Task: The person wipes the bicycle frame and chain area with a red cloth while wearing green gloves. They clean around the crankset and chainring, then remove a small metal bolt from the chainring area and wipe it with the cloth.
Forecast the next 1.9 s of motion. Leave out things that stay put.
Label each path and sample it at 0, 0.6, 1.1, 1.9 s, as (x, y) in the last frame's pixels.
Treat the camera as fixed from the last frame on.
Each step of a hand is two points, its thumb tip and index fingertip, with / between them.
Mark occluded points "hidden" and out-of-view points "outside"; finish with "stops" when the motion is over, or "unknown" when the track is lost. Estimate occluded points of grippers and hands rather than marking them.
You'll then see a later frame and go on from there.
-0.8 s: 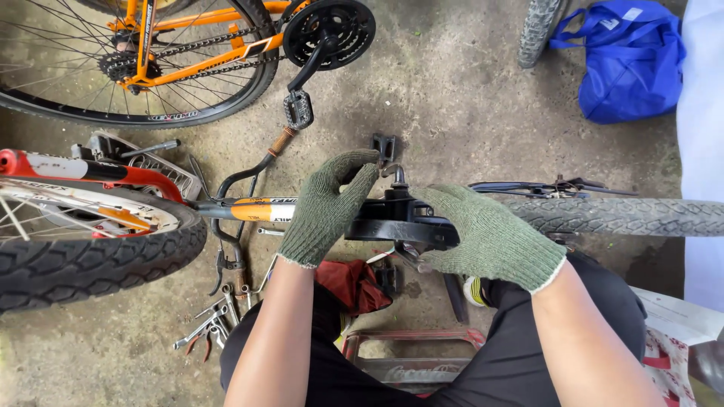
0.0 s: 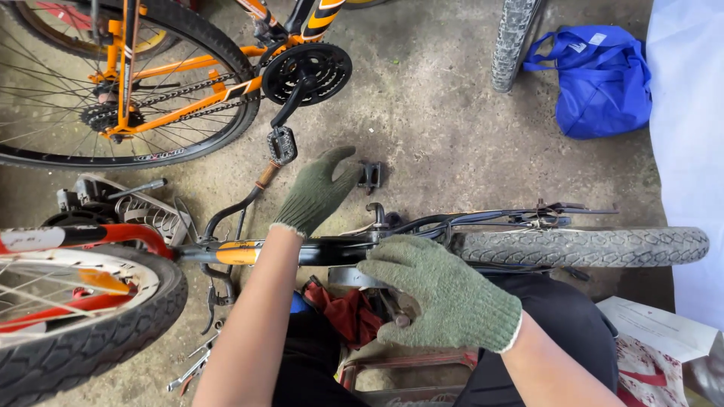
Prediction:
left hand: (357, 173)/(351, 151) (382, 183)/(366, 168) (363, 196)/(367, 167) (381, 187)/(360, 176)
right hand: (386, 333)/(366, 269) (414, 364)/(392, 259) (408, 157)/(420, 110) (412, 160)/(421, 108)

